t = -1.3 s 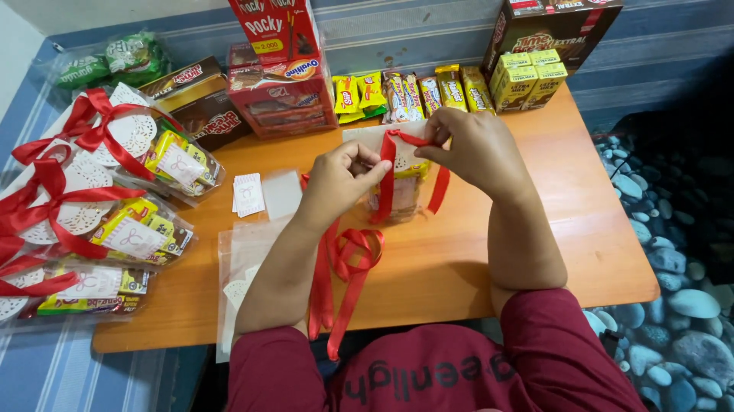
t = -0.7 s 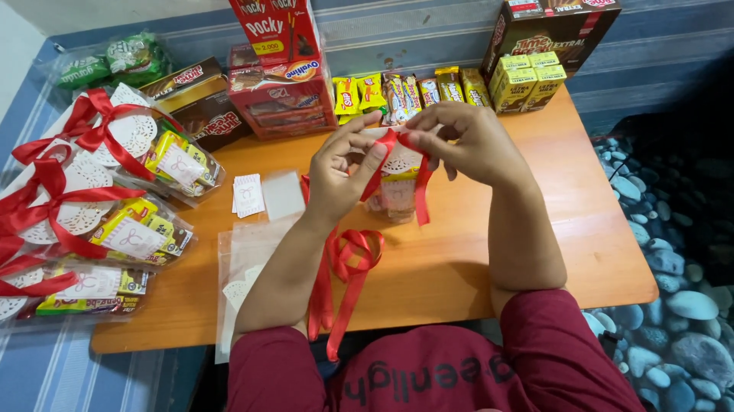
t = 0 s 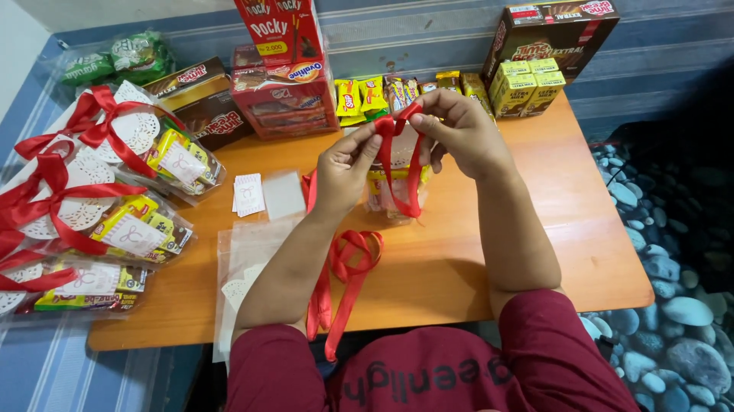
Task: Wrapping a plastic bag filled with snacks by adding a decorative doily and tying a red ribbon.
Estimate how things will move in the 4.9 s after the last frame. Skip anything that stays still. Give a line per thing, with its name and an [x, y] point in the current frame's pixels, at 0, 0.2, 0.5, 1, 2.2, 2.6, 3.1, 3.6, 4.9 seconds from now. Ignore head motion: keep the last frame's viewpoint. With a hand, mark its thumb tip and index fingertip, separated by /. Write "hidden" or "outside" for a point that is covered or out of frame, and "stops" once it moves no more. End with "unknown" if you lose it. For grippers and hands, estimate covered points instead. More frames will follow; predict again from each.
left hand: [379, 136]/[383, 123] [380, 138]/[381, 120] [385, 141]/[387, 132] [378, 137]/[373, 128] [387, 141]/[384, 120] [395, 148]/[389, 125] [385, 146]/[395, 135] [382, 145]/[380, 137] [386, 142]/[392, 147]
right hand: [415, 120]/[412, 115] [408, 119]/[407, 116] [404, 124]/[403, 116] [389, 131]/[395, 119] [400, 133]/[398, 123] [394, 134]/[386, 134] [403, 130]/[391, 104] [399, 142]/[398, 142] [393, 131]/[384, 120]

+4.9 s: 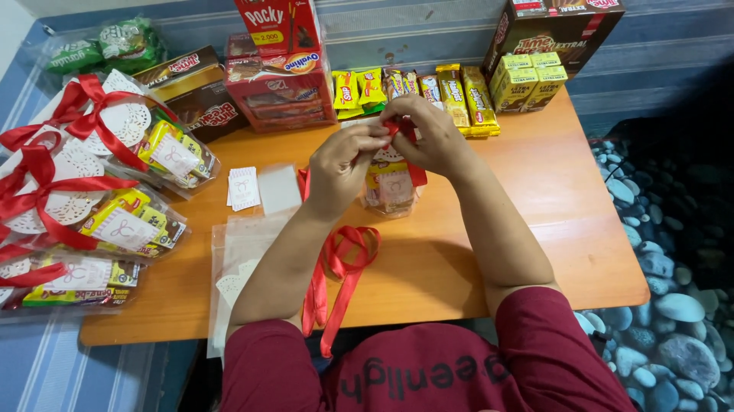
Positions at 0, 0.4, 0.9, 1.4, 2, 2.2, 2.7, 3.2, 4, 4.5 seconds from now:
left hand: [385, 136]/[391, 141] [380, 137]/[391, 140] [379, 141]/[390, 139] [360, 140]/[367, 141] [348, 140]/[343, 143] [347, 141]/[344, 145] [351, 143]/[345, 113] [357, 145]/[348, 108] [361, 160]/[342, 129] [352, 130]/[356, 123]
right hand: [393, 125]/[384, 113] [393, 131]/[394, 114] [405, 132]/[409, 115] [425, 99]/[441, 109] [442, 97]/[448, 109] [443, 98]/[452, 111] [442, 99]/[444, 106] [444, 107]/[439, 107] [445, 101]/[438, 112] [432, 114]/[418, 118]

